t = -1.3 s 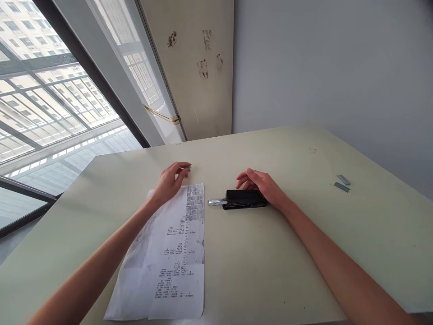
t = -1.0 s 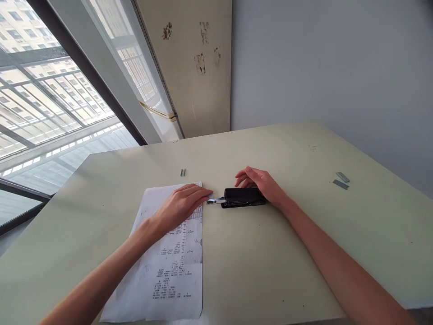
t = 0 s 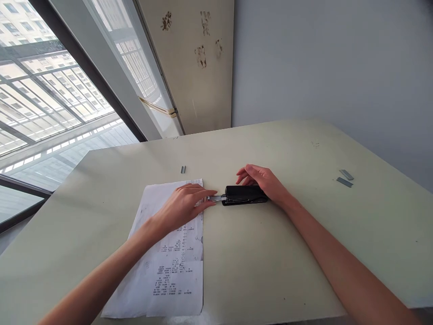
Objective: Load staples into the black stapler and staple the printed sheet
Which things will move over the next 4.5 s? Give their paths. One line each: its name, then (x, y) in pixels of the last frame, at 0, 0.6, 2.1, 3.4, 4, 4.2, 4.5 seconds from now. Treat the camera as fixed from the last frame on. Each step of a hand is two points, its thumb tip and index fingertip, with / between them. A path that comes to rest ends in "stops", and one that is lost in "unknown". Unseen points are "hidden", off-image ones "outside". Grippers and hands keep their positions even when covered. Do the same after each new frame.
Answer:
black stapler: (244, 195) (245, 196) (242, 198) (242, 198) (236, 205) (234, 208) (233, 210)
printed paper sheet: (165, 243) (165, 243) (185, 242) (195, 236) (194, 237) stops
left hand: (214, 203)/(218, 198) (228, 203)/(228, 192) (199, 178)/(195, 185) (218, 234)/(223, 221) (217, 247)/(226, 220) (216, 251)/(226, 224) (216, 251)/(226, 225)
right hand: (245, 165)/(238, 178) (255, 157)/(239, 172) (235, 176)/(234, 183) (234, 176)/(234, 184) (215, 177)/(221, 184) (211, 182)/(216, 184) (211, 184)/(216, 184)

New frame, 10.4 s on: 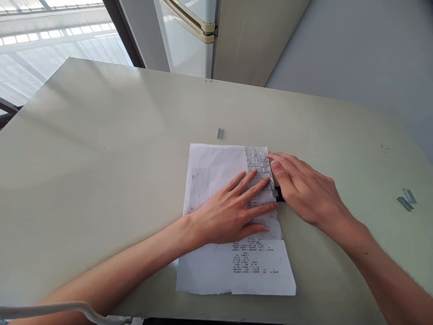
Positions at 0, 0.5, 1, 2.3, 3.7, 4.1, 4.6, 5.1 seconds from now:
black stapler: (288, 193) (301, 195) (299, 192) (288, 191) (289, 194) (288, 195) (302, 192) (293, 180)
printed paper sheet: (233, 213) (228, 216) (229, 212) (230, 210) (233, 215) (233, 216) (230, 214) (215, 206)
left hand: (267, 230)/(277, 205) (263, 230)/(277, 204) (263, 227)/(275, 201) (263, 227)/(275, 204) (268, 232)/(278, 207) (268, 232)/(279, 207) (265, 229)/(277, 206) (245, 215)/(259, 196)
right hand: (276, 164)/(266, 159) (269, 169)/(262, 156) (269, 166)/(261, 154) (282, 159)/(267, 153) (282, 162)/(269, 156) (275, 166)/(265, 157) (269, 165)/(262, 154) (299, 174)/(286, 171)

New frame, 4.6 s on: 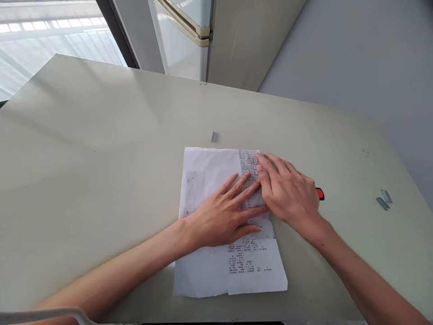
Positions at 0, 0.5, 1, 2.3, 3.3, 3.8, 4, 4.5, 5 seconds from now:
black stapler: (295, 194) (286, 182) (286, 175) (290, 175) (306, 160) (294, 169) (292, 169) (294, 169) (318, 153)
printed paper sheet: (226, 216) (216, 211) (216, 206) (174, 191) (188, 196) (205, 199) (223, 202) (215, 207) (256, 216)
left hand: (260, 230)/(271, 208) (241, 217)/(254, 198) (231, 205)/(245, 177) (155, 163)/(155, 139) (155, 187)/(157, 159) (177, 191)/(184, 165) (221, 197)/(229, 167) (207, 197)/(218, 167) (214, 220)/(235, 193)
right hand: (264, 168)/(257, 157) (292, 176)/(279, 173) (283, 182)/(282, 173) (290, 181)/(285, 173) (305, 162)/(299, 157) (291, 175)/(287, 165) (289, 177)/(286, 166) (294, 174)/(288, 164) (324, 155)/(311, 148)

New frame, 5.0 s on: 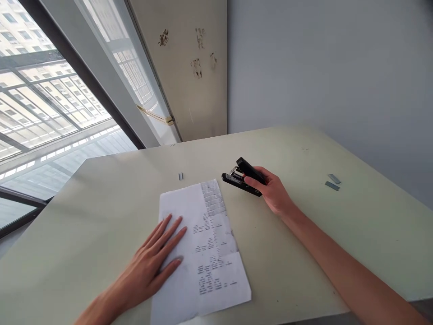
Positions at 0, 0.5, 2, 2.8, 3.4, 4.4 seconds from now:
black stapler: (246, 177) (261, 166) (215, 203) (214, 206) (207, 218) (211, 203)
printed paper sheet: (196, 246) (277, 201) (280, 198) stops
left hand: (178, 260)/(186, 230) (265, 209)/(266, 188) (188, 195)/(193, 204) (177, 189)/(190, 195) (178, 195)/(183, 194) (182, 202)/(186, 192)
right hand: (245, 179)/(245, 174) (258, 168)/(261, 163) (234, 188)/(228, 191) (222, 212)/(221, 205) (213, 216)/(214, 223) (214, 209)/(215, 202)

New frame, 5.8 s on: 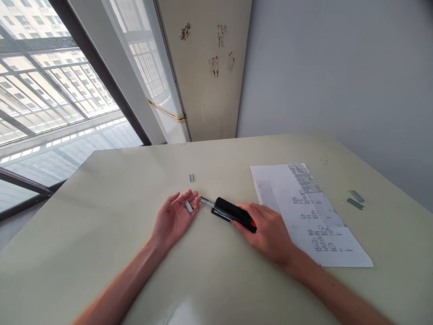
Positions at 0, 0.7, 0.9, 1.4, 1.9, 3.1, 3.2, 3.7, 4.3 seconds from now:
black stapler: (234, 215) (239, 222) (239, 222) (239, 222) (239, 222) (205, 222) (204, 221) (193, 219) (193, 221)
strip of metal staples: (189, 207) (242, 254) (269, 266) (381, 216) hidden (353, 227) stops
left hand: (182, 194)/(188, 191) (223, 203)/(258, 216) (232, 210)/(267, 226) (197, 204)/(198, 195) (200, 211)/(204, 196) (205, 225)/(210, 201) (205, 225)/(210, 201) (203, 223)/(211, 203) (201, 221)/(210, 203)
right hand: (236, 220)/(236, 213) (233, 255)/(232, 231) (260, 261)/(260, 239) (368, 217)/(371, 215) (327, 222)/(325, 205) (243, 187)/(234, 199) (241, 187)/(232, 199) (232, 186)/(225, 197) (232, 185)/(225, 195)

